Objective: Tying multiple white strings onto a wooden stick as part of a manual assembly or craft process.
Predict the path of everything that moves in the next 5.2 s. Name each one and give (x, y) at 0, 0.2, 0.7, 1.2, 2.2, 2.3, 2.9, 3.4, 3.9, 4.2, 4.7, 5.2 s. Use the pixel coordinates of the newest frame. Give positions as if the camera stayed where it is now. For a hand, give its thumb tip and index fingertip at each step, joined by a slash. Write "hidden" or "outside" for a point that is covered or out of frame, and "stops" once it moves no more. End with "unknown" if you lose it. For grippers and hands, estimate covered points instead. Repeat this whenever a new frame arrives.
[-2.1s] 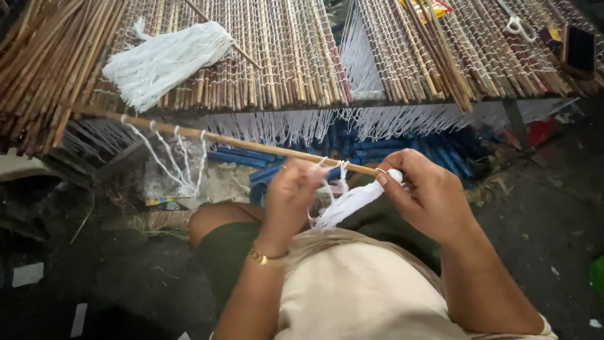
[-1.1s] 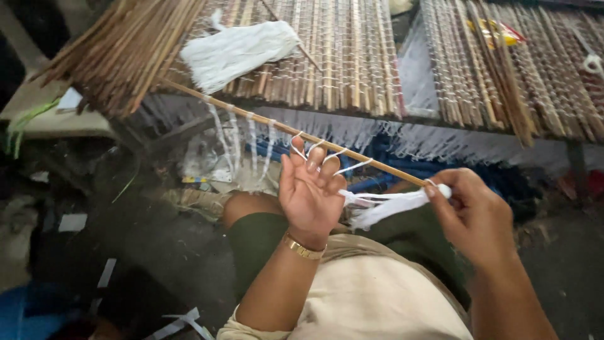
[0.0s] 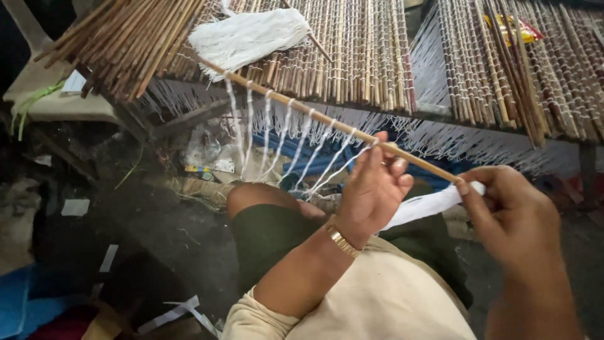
wooden stick with tied white strings: (335, 124) (318, 130) (298, 121) (286, 123) (285, 116) (285, 113) (283, 106) (281, 109) (277, 104) (286, 97) (349, 56) (341, 100)
small bundle of white strings: (427, 205) (418, 207) (424, 206) (431, 205) (429, 205) (430, 207) (425, 203) (422, 210) (416, 204) (416, 200) (487, 194) (447, 206)
left hand: (376, 149)/(383, 137) (348, 148)/(354, 141) (399, 179)/(402, 190) (424, 193)/(430, 196) (416, 188)/(420, 192) (416, 198)/(428, 195) (378, 163)/(386, 164) (397, 174)/(398, 173) (336, 151)/(350, 161) (341, 152)/(355, 150) (384, 205)/(387, 209) (395, 155)/(413, 129)
right hand: (463, 188)/(466, 184) (463, 192)/(461, 190) (461, 193)/(457, 193) (460, 191)/(448, 193) (447, 190)/(445, 192) (445, 190)/(449, 193) (455, 188)/(452, 185) (456, 188)/(441, 182) (439, 188)/(436, 186) (454, 183)/(449, 177) (532, 154)/(529, 148) (492, 177)/(482, 171)

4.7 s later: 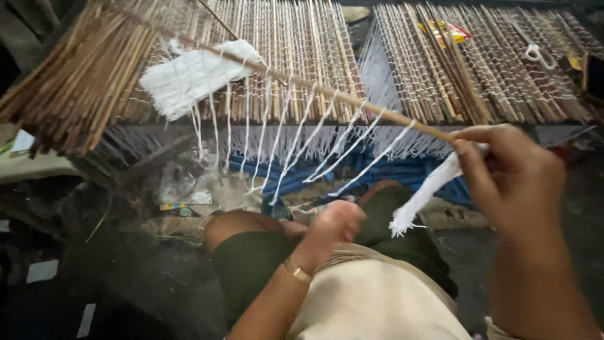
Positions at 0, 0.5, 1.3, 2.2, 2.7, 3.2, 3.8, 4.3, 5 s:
wooden stick with tied white strings: (288, 78) (288, 119) (251, 131) (258, 133) (222, 173) (225, 179) (249, 167) (256, 157) (240, 147)
small bundle of white strings: (432, 185) (402, 202) (399, 199) (391, 201) (369, 212) (379, 226) stops
left hand: (353, 210)/(357, 213) (347, 163)/(357, 137) (398, 193)/(394, 190) (377, 187)/(380, 184) (273, 176)/(279, 173) (283, 184)/(285, 185) (352, 205)/(355, 193) (362, 199)/(372, 202) (365, 196)/(371, 207)
right hand: (463, 143)/(460, 138) (435, 169)/(427, 165) (415, 182)/(406, 176) (419, 185)/(397, 177) (427, 207)/(419, 201) (431, 187)/(437, 180) (392, 202)/(381, 192) (400, 193)/(400, 190) (408, 201)/(391, 185)

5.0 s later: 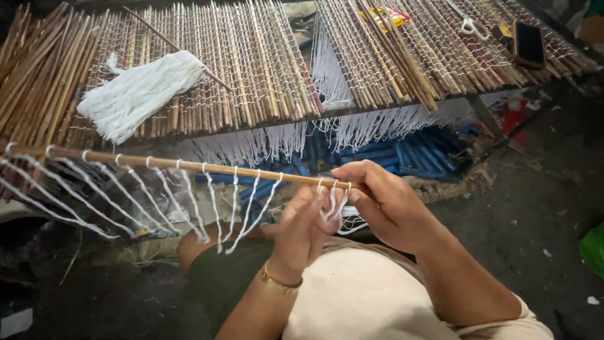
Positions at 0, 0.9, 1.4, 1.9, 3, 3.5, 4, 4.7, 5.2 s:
wooden stick with tied white strings: (179, 165) outside outside outside hidden (318, 34) (307, 43) (326, 43) hidden
left hand: (318, 192)/(326, 202) (309, 212)/(314, 224) (311, 217)/(314, 226) (312, 221)/(312, 229) (314, 223)/(315, 231) (315, 222)/(316, 230) (315, 222)/(316, 230) (312, 221)/(315, 228) (315, 233)/(316, 237)
right hand: (355, 191)/(337, 179) (486, 8)/outside outside (388, 14)/outside (406, 19)/(401, 10) (364, 92)/(355, 75) (342, 104)/(338, 92) (345, 98)/(347, 92) (383, 134)/(383, 131)

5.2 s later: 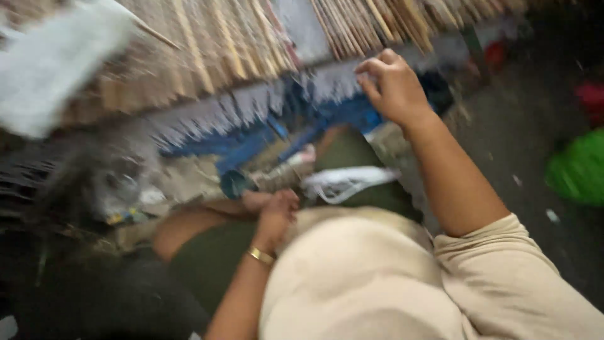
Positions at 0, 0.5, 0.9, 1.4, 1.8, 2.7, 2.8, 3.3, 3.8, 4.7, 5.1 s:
small bundle of white strings: (347, 180) (348, 177) (378, 161) (343, 181) (323, 177) (228, 194) (234, 194) (223, 195) (211, 195) (244, 189) (242, 188)
pale wooden stick: hidden hidden hidden hidden outside (409, 151) (401, 142) (346, 83) (328, 85) (376, 170) (377, 167)
left hand: (295, 194)/(297, 198) (291, 189)/(292, 190) (387, 173)/(378, 139) (339, 168)/(349, 173) (321, 162)/(328, 157) (216, 181)/(212, 162) (222, 181)/(218, 163) (212, 182)/(207, 163) (198, 179)/(198, 165) (234, 182)/(234, 166) (232, 180)/(231, 167)
right hand: (361, 79)/(360, 75) (396, 164)/(391, 162) (386, 151)/(377, 144) (429, 21)/(434, 17) (435, 14)/(430, 23) (478, 177)/(472, 173) (464, 181)/(458, 175) (391, 134)/(381, 117) (377, 133)/(367, 121) (495, 190)/(479, 180) (493, 189)/(476, 177)

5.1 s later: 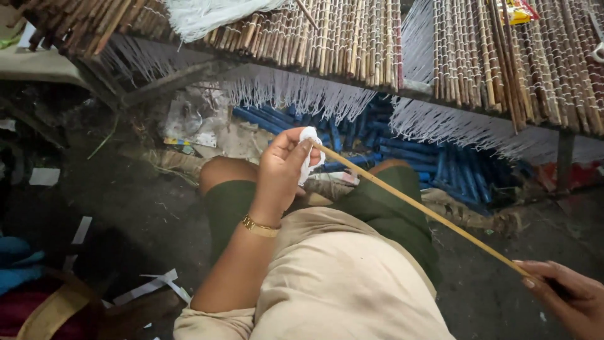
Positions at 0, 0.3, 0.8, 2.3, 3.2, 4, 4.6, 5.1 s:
small bundle of white strings: (310, 154) (311, 149) (304, 150) (382, 180) (381, 183) (392, 184) stops
pale wooden stick: (420, 208) (420, 205) (407, 206) (312, 138) (310, 131) (321, 127) (325, 118) (330, 121)
left hand: (308, 142)/(311, 133) (314, 145)/(314, 132) (302, 139)/(310, 128) (371, 180)/(371, 175) (359, 172)/(363, 171) (381, 178)/(385, 175) (390, 184)/(395, 181) (383, 178)/(380, 172)
right hand: (525, 280)/(512, 262) (526, 278)/(513, 256) (510, 270)/(494, 255) (402, 169)/(402, 160) (395, 174)/(399, 166) (419, 179)/(406, 165) (408, 171)/(408, 172) (409, 173)/(409, 170)

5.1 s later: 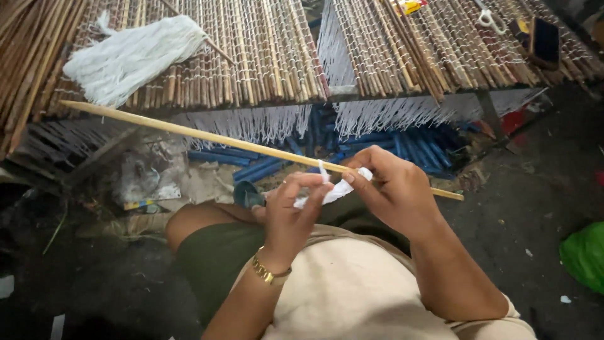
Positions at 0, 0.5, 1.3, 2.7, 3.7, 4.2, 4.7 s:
small bundle of white strings: (338, 189) (332, 194) (339, 189) (340, 190) (344, 186) (329, 196) (324, 199)
pale wooden stick: (264, 150) (255, 163) (242, 153) (258, 157) (250, 161) (285, 173) (282, 162)
left hand: (329, 187)/(325, 182) (324, 185)/(321, 175) (339, 192)/(333, 186) (333, 193)/(332, 192) (342, 198)/(339, 190) (296, 186)/(297, 186) (286, 177)/(280, 177)
right hand: (350, 175)/(349, 172) (346, 174)/(343, 176) (357, 172)/(341, 175) (341, 179)/(341, 177) (346, 180)/(344, 178) (362, 180)/(358, 176) (365, 176)/(361, 174)

